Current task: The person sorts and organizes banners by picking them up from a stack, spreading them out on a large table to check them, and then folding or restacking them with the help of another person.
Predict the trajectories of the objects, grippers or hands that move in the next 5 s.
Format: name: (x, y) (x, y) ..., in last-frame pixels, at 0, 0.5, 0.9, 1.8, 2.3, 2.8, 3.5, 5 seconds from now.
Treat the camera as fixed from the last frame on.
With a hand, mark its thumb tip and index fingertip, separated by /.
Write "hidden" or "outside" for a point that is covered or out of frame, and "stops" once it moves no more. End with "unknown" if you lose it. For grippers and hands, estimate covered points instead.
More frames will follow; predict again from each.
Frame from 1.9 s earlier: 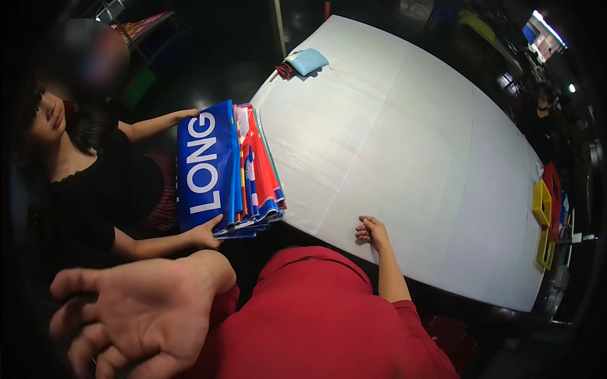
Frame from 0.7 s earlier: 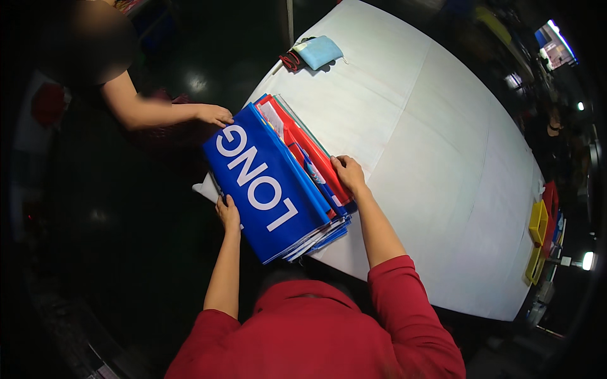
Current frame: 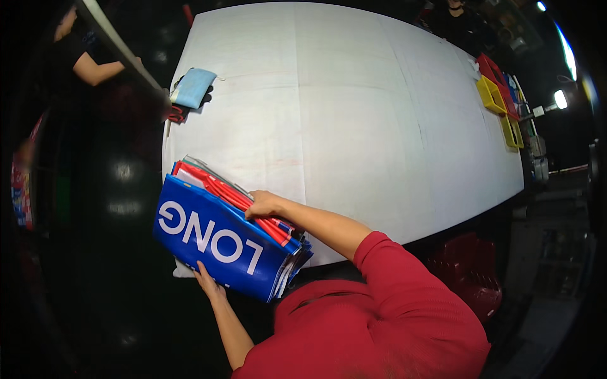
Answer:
stack of folded banners: (228, 232) (339, 189) (510, 182) (502, 196) (499, 191) (471, 182) (457, 186) (474, 180)
left hand: (200, 262)/(199, 258) (279, 220)/(284, 211) (484, 181)/(483, 182) (507, 200)/(508, 184) (514, 183)/(506, 178) (475, 158)/(462, 144) (469, 161)/(463, 141) (493, 219)/(500, 204)
right hand: (251, 220)/(252, 208) (373, 217)/(365, 197) (533, 215)/(535, 206) (531, 216)/(537, 215) (533, 198)/(531, 197) (528, 208)/(531, 208) (513, 195)/(513, 192) (512, 225)/(518, 220)

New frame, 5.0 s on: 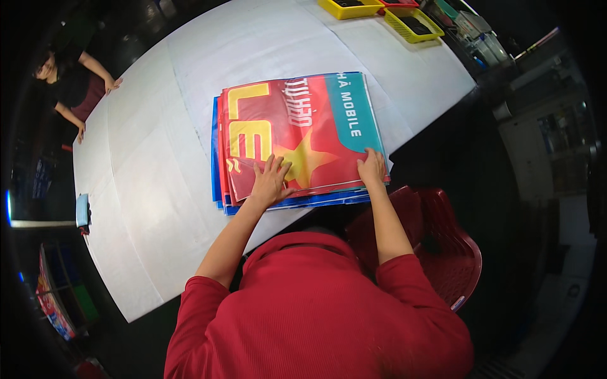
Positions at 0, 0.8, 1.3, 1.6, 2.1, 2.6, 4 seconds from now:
red Honor phone banner: (302, 135) (311, 129) (287, 120) (208, 165) (129, 233) (113, 258) (76, 210)
left hand: (291, 182)/(287, 162) (326, 122)/(319, 115) (250, 26)/(262, 34) (123, 77)/(141, 74) (57, 219)/(64, 207) (62, 265)/(64, 255) (96, 253)/(96, 252)
right hand: (359, 158)/(366, 147) (338, 162)/(340, 157) (361, 109)/(376, 104) (296, 89)/(308, 81) (157, 135)/(159, 130) (120, 172)/(122, 167) (122, 158)/(120, 152)

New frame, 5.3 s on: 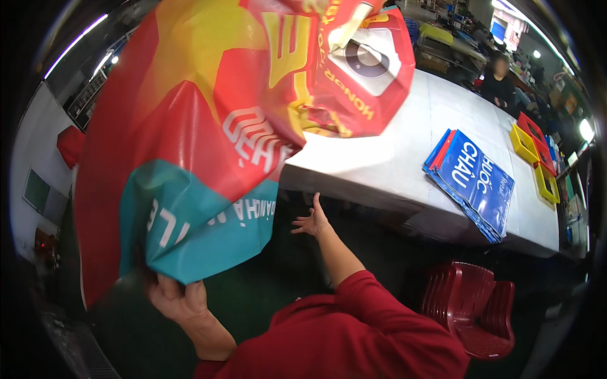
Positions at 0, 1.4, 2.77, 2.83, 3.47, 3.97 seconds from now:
red Honor phone banner: (237, 123) (334, 132) (322, 115) (320, 115) (321, 119) (333, 114)
left hand: (140, 256)/(146, 244) (249, 154)/(242, 152) (225, 151)/(226, 152) (224, 153)/(224, 154) (220, 156)/(221, 156) (274, 219)/(271, 224)
right hand: (319, 193)/(310, 209) (408, 186)/(426, 187) (396, 193)/(397, 199) (396, 196)/(398, 201) (392, 197)/(398, 204) (416, 228)/(418, 232)

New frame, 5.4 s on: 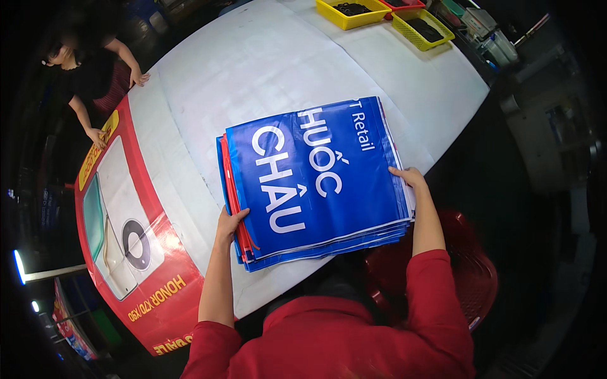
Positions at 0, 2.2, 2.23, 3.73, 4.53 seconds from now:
stack of folded banners: (313, 185) (210, 305) (175, 301) stops
blue and red 20% discount banner: (318, 178) (212, 276) (212, 276) (345, 61) (320, 158)
left hand: (248, 207)/(241, 203) (192, 345)/(179, 345) (194, 343)/(182, 343) (183, 361)/(166, 357) (193, 142)/(187, 131)
right hand: (392, 170)/(403, 173) (318, 210)/(310, 202) (318, 211)/(310, 204) unknown

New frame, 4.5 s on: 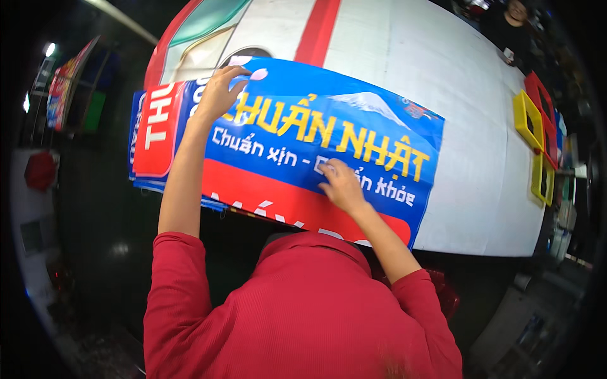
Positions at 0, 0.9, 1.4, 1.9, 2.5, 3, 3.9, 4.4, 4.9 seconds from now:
blue and red 20% discount banner: (318, 152) (285, 154) (301, 143) (280, 143) (400, 137) (468, 59) (410, 78) (319, 229) (279, 215)
left hand: (243, 83)/(246, 74) (214, 186)/(214, 190) (206, 176)/(205, 176) (252, 121)/(258, 124) (227, 90)/(230, 78) unknown
right hand: (325, 185)/(325, 165) (297, 161)/(300, 163) (363, 100)/(367, 98) (280, 171)/(289, 152) (551, 246)/(557, 240) (516, 308)/(516, 307) (505, 183)/(504, 186) (274, 324)/(274, 320) (296, 308)/(299, 298)

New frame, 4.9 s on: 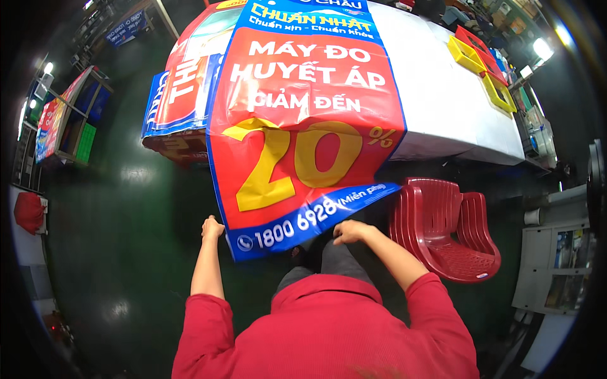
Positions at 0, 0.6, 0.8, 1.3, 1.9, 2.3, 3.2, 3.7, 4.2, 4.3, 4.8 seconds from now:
blue and red 20% discount banner: (303, 118) (301, 97) (309, 101) (364, 93) (351, 100) (345, 97) (373, 85) stops
folded blue and red hotline banner: (187, 95) (187, 95) (187, 95) (187, 95) (187, 95) (187, 95) (209, 92) (213, 63) (245, 16) (272, 14) (316, 69)
left hand: (223, 220)/(214, 211) (212, 137)/(198, 137) (209, 133)/(204, 136) (281, 133)/(281, 138) (273, 139)/(274, 141) (277, 143)/(275, 144) (164, 132)/(158, 134) (180, 50)/(186, 45) (189, 5)/outside outside outside
right hand: (337, 243)/(336, 235) (398, 141)/(406, 144) (402, 148)/(404, 149) (471, 137)/(472, 143) (456, 148)/(457, 153) (458, 149)/(463, 148) (250, 107)/(247, 102) (199, 79)/(212, 57) outside outside (478, 250)/(491, 261)

